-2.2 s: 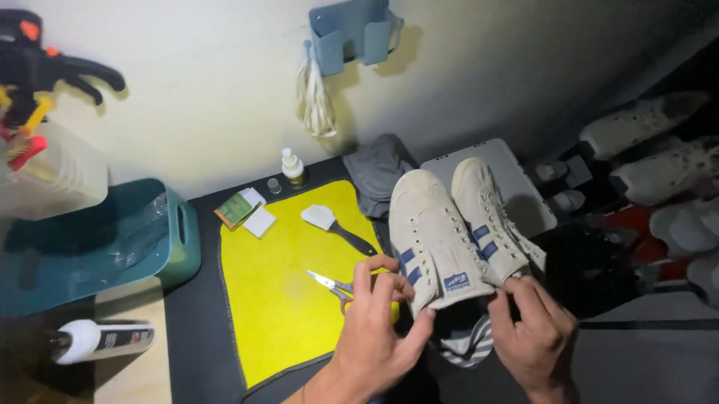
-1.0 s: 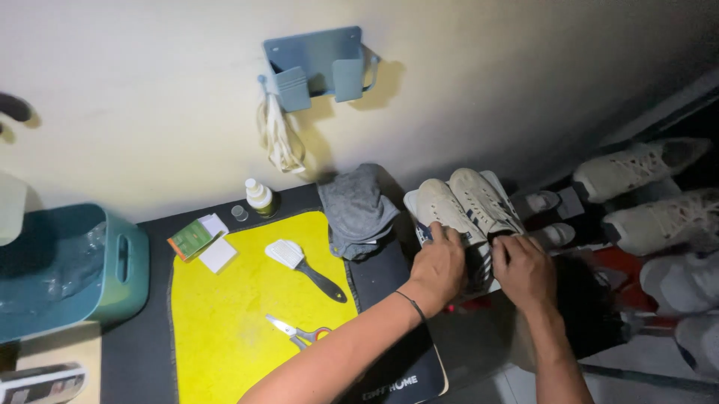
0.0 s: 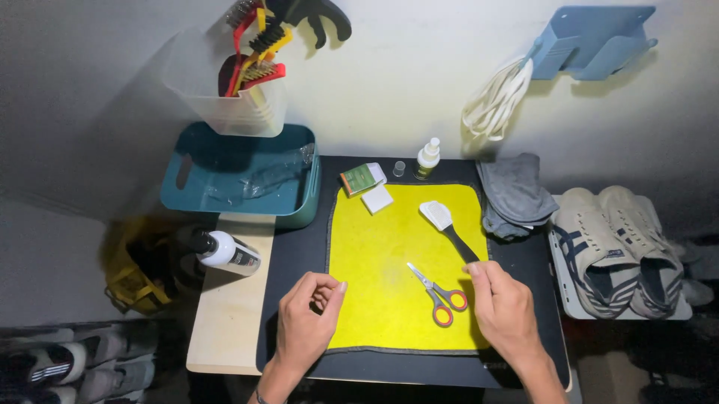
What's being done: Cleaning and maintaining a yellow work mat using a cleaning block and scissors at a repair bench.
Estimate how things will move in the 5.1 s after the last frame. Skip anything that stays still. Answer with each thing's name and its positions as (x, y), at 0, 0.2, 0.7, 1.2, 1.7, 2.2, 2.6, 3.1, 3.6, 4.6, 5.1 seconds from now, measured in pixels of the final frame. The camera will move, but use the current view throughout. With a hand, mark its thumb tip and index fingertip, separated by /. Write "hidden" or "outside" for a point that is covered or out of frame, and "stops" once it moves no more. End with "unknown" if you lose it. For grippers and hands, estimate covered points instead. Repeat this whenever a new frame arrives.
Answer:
white cleaning block: (377, 200) (377, 200) (377, 200) (378, 199) (387, 215) (379, 221) (385, 220) (383, 218) (381, 220) (384, 223) (379, 218)
left hand: (344, 290)/(337, 293) (317, 283)/(324, 275) (362, 203)/(363, 185) (375, 208)/(365, 193) (388, 227)/(377, 202) (386, 233)/(369, 186) (386, 238)/(371, 186) (384, 233)/(366, 182) (382, 235)/(364, 182) (374, 219)/(369, 218) (371, 211)/(368, 219)
right hand: (470, 274)/(467, 277) (439, 275)/(450, 285) (411, 224)/(411, 220) (417, 201)/(413, 198) (420, 217)/(405, 198) (405, 244)/(397, 197) (415, 236)/(405, 197) (411, 238)/(401, 203) (406, 238)/(390, 208) (415, 215)/(419, 231) (376, 250)/(374, 209)

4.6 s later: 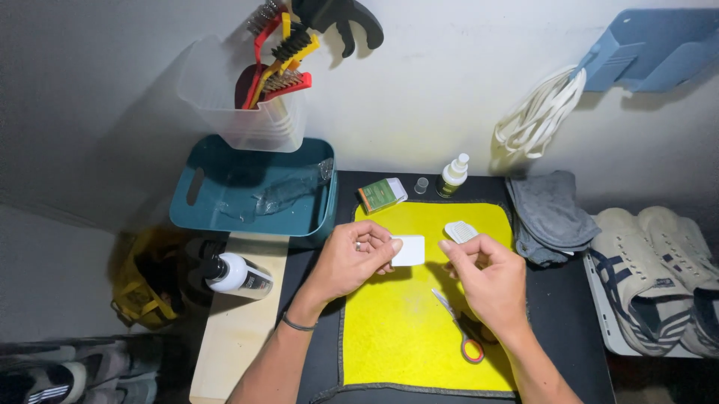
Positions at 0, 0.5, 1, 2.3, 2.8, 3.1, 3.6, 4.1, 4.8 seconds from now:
white cleaning block: (408, 250) (403, 245) (397, 234) (450, 255) (453, 240) (459, 233) (441, 240) (440, 244) (433, 241)
small green cardboard box: (381, 194) (381, 194) (381, 194) (391, 194) (404, 212) (409, 233) (402, 239) (409, 241) (414, 243)
left hand: (400, 248)/(394, 246) (397, 240)/(393, 247) (385, 227)/(397, 226) (388, 215)/(382, 185) (395, 229)/(403, 188) (410, 252)/(423, 233) (404, 249)/(417, 222) (408, 249)/(426, 228) (415, 255)/(420, 222)
right hand: (446, 244)/(450, 262) (403, 283)/(401, 238) (405, 280)/(429, 221) (450, 243)/(440, 239) (453, 250)/(449, 229) (454, 248)/(464, 234) (437, 254)/(453, 239) (435, 256)/(447, 241) (429, 255)/(448, 233)

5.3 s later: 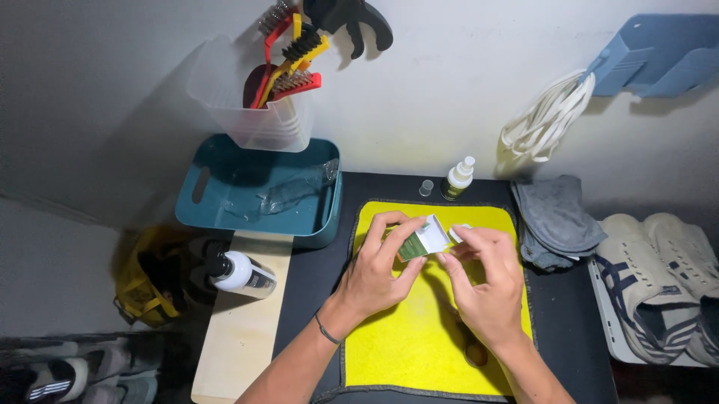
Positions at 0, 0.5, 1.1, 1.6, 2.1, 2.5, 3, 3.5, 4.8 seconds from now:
small green cardboard box: (420, 240) (421, 248) (426, 252) (428, 255) (418, 250) (420, 253) (425, 256) (386, 185) (388, 178)
small clear bottle cap: (427, 187) (427, 187) (427, 187) (427, 187) (427, 187) (427, 187) (427, 187) hidden (440, 170)
left hand: (423, 257)/(422, 220) (428, 261)/(421, 228) (428, 262)/(428, 236) (434, 267)/(431, 239) (424, 262)/(417, 229) (432, 268)/(419, 231) (438, 267)/(425, 241) (378, 227)/(379, 208) (392, 231)/(395, 213)
right hand: (444, 257)/(456, 228) (440, 255)/(439, 231) (440, 262)/(447, 254) (442, 262)/(447, 256) (434, 264)/(428, 240) (436, 265)/(434, 253) (435, 264)/(447, 270) (393, 191)/(393, 179) (447, 177)/(445, 170)

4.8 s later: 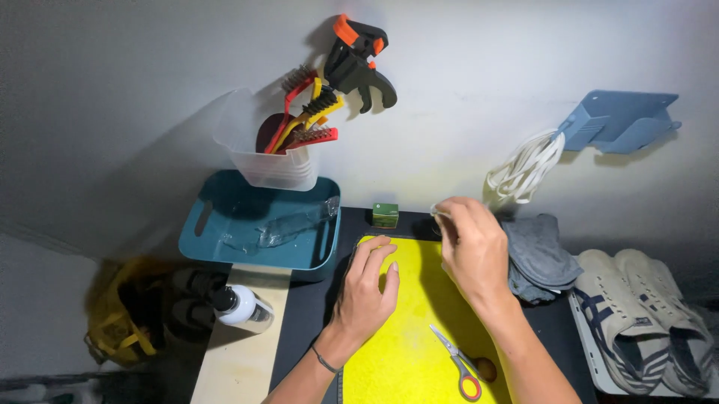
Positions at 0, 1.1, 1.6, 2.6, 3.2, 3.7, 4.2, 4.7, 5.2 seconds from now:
white brush with black handle: hidden hidden hidden (472, 289) (436, 274) (440, 284) (454, 285) (450, 285) (450, 291)
left hand: (392, 265)/(395, 248) (432, 228)/(433, 202) (428, 231)/(430, 207) (433, 226)/(424, 201) (429, 283)/(409, 238) (435, 296)/(419, 266) (432, 307)/(432, 262) (430, 295)/(429, 262) (416, 303)/(430, 260)
right hand: (441, 216)/(440, 210) (441, 217)/(440, 201) (435, 218)/(435, 206) (465, 306)/(483, 291) (440, 278)/(430, 277) (444, 293)/(439, 282) (456, 293)/(450, 283) (452, 293)/(444, 283) (454, 301)/(451, 283)

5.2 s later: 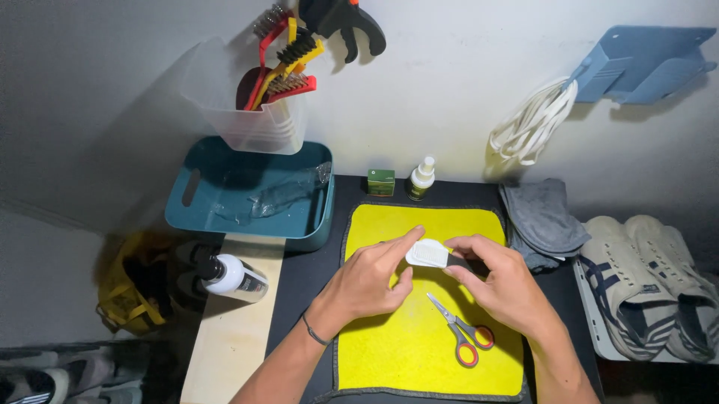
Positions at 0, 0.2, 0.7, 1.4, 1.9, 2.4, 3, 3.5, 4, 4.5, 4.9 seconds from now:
left hand: (409, 272)/(423, 227) (444, 282)/(419, 238) (433, 267)/(424, 242) (428, 281)/(429, 240) (431, 277)/(442, 264) (413, 244)/(430, 258) (437, 283)/(425, 244) (427, 264)/(431, 246) (413, 262)/(423, 249) (419, 269)/(426, 253) (423, 275)/(423, 252)
right hand: (449, 270)/(447, 251) (439, 274)/(444, 261) (444, 273)/(442, 265) (450, 272)/(449, 268) (448, 276)/(445, 272) (456, 276)/(451, 271) (445, 280)/(447, 269) (449, 277)/(452, 268) (450, 277)/(450, 271) (446, 276)/(451, 274) (454, 274)/(455, 267)

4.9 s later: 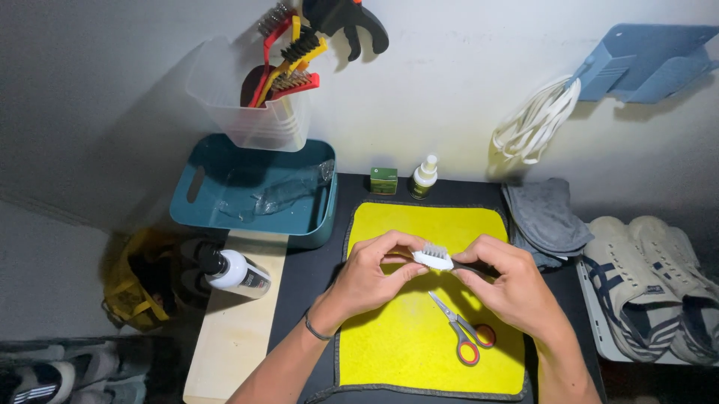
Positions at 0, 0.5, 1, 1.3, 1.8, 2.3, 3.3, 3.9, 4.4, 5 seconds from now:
left hand: (425, 272)/(425, 249) (421, 270)/(423, 255) (419, 271)/(424, 255) (437, 278)/(416, 251) (426, 265)/(418, 245) (413, 255)/(417, 245) (433, 268)/(411, 241) (406, 250)/(415, 237) (407, 247)/(410, 247) (407, 247)/(400, 260)
right hand: (456, 271)/(457, 265) (457, 274)/(459, 264) (453, 276)/(458, 267) (449, 273)/(449, 268) (450, 268)/(451, 264) (449, 273)/(447, 264) (447, 272)/(441, 269) (452, 272)/(445, 268) (456, 271)/(450, 266) (464, 270)/(462, 262)

